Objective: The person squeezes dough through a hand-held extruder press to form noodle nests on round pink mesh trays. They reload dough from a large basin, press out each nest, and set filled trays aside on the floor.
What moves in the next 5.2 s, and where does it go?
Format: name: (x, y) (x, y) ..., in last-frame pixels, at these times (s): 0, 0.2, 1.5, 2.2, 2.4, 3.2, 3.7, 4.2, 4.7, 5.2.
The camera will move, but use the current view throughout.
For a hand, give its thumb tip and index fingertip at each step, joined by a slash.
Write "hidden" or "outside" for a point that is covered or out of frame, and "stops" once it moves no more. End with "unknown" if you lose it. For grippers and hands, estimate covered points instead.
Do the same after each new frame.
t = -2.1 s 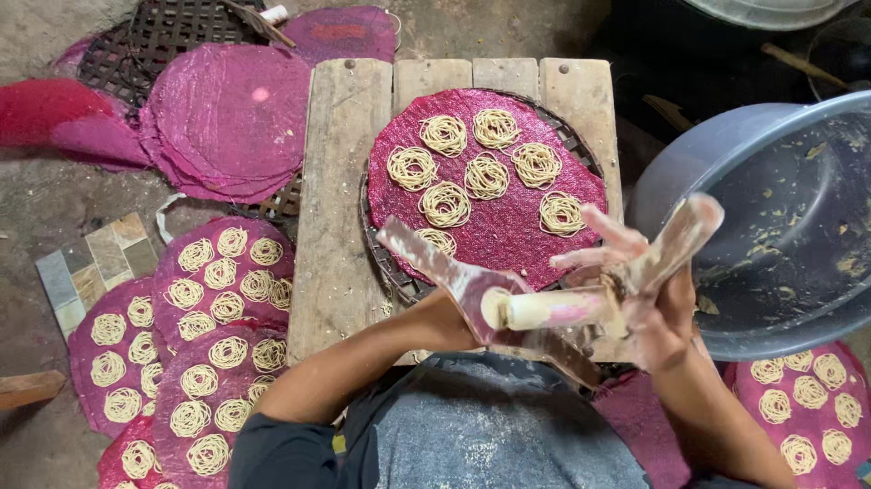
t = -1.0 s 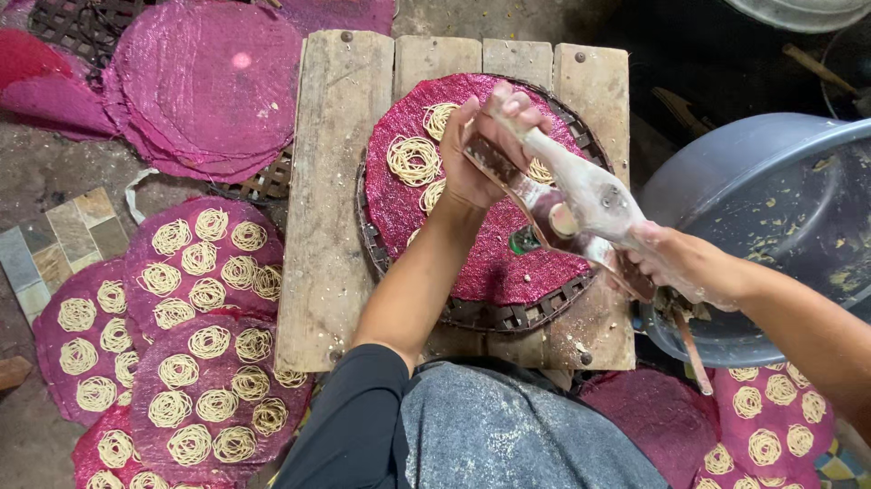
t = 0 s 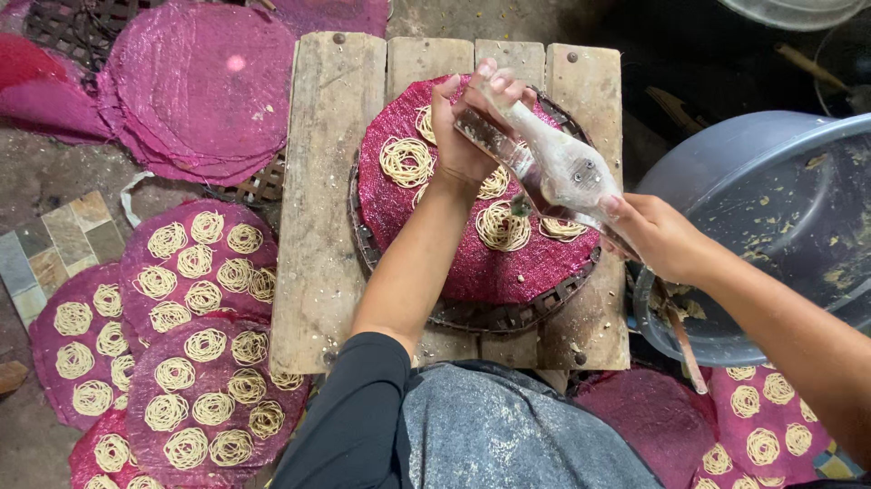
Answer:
brown wooden extruder barrel with handles: (538, 187) (538, 187) (507, 256) (501, 233) (506, 237) (400, 256) (349, 265) (363, 262) (265, 325) (277, 321)
flour-covered wooden plunger with white piston: (577, 174) (579, 179) (537, 236) (535, 215) (541, 219) (434, 326) (291, 269) (321, 282) (287, 297) (292, 291)
round pink mesh sheet: (646, 421) (646, 421) (646, 421) (646, 421) (646, 421) (646, 421) (618, 444) (716, 461) (624, 133) (496, 180)
left hand: (459, 77)/(491, 76) (480, 109)/(513, 112) (398, 156)/(432, 173) (418, 149)/(459, 171) (446, 193)/(471, 208) (457, 346)/(465, 328) (333, 298)/(333, 280) (357, 299)/(359, 280) (328, 298)/(326, 283) (329, 293)/(319, 277)
right hand: (609, 200)/(602, 230) (611, 203)/(591, 228) (572, 252)/(581, 290) (573, 235)/(566, 247) (579, 241)/(566, 237) (673, 390)/(635, 335) (576, 396)/(615, 404) (751, 459)/(728, 445) (537, 236)/(523, 206) (427, 228)/(413, 202)

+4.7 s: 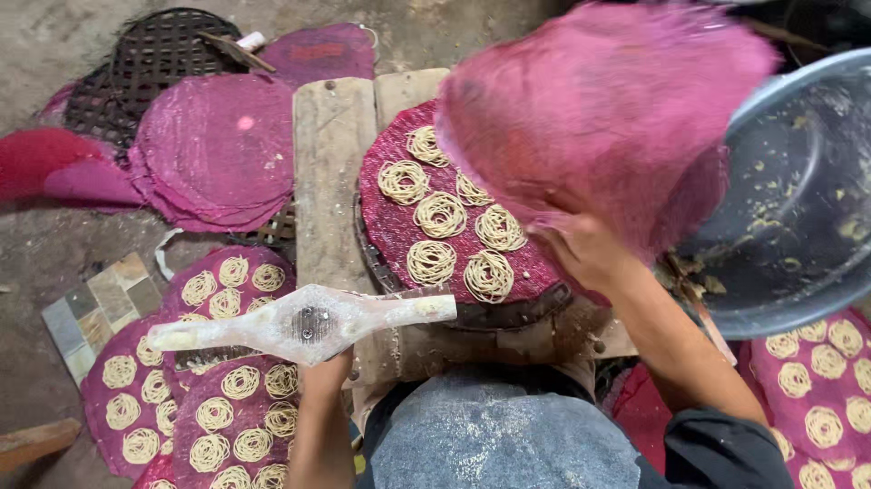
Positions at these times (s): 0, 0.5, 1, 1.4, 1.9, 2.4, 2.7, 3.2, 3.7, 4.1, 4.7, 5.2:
brown wooden extruder barrel with handles: (293, 353) (303, 348) (423, 237) (462, 229) (442, 213) (435, 207) (439, 203) (441, 222) (491, 362) (449, 251) (494, 230) (553, 234)
flour-covered wooden plunger with white piston: (310, 325) (314, 318) (451, 204) (474, 200) (460, 187) (454, 179) (463, 181) (474, 195) (539, 392) (604, 295) (554, 170) (606, 164)
round pink mesh sheet: (599, 122) (492, 187) (483, 198) stops
left hand: (349, 321)/(345, 307) (349, 316)/(338, 302) (445, 258)/(425, 186) (324, 153)/(362, 168) (312, 154)/(350, 169) (319, 150)/(352, 161) (383, 174)/(419, 184) (429, 249)/(423, 215) (490, 382)/(529, 346) (450, 298)/(488, 286) (516, 260)/(516, 243) (560, 240)/(561, 214)
right hand: (533, 230)/(515, 204) (433, 241)/(416, 219) (503, 239)/(481, 249) (517, 209)/(521, 226) (489, 195)/(505, 199) (487, 188)/(495, 183) (492, 191)/(495, 176) (503, 220)/(496, 202) (592, 380)/(596, 361) (651, 280)/(656, 248) (639, 248)/(659, 222) (601, 265)/(587, 245)

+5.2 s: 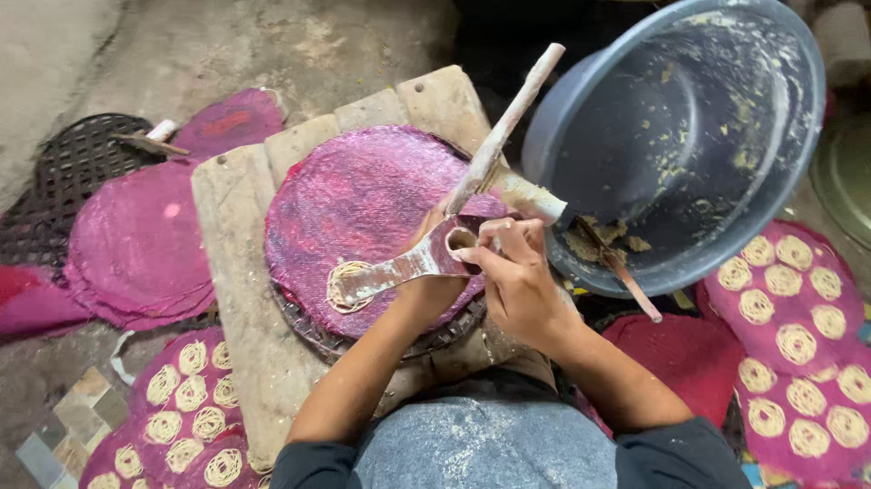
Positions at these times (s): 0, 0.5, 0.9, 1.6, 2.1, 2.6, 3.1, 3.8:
brown wooden extruder barrel with handles: (460, 244) (535, 186) (560, 199) (501, 180) (438, 258) (407, 256) (358, 256) (356, 261)
flour-covered wooden plunger with white piston: (487, 166) (596, 115) (616, 129) (549, 101) (483, 207) (438, 194) (379, 193) (368, 194)
long dough spatula: (616, 268) (618, 262) (622, 282) (650, 271) (505, 255) (459, 251) (425, 228) (396, 254)
left hand: (469, 248)/(461, 224) (567, 203)/(563, 181) (597, 204)/(591, 157) (535, 189)/(528, 169) (467, 275)/(460, 230) (429, 268)/(409, 214) (387, 267)/(362, 218) (373, 257)/(338, 207)
right hand: (495, 267)/(472, 254) (629, 267)/(636, 255) (648, 312)/(637, 281) (676, 295)/(660, 276) (489, 271)/(491, 253) (477, 265)/(439, 238) (494, 222)/(466, 205) (436, 255)/(402, 227)

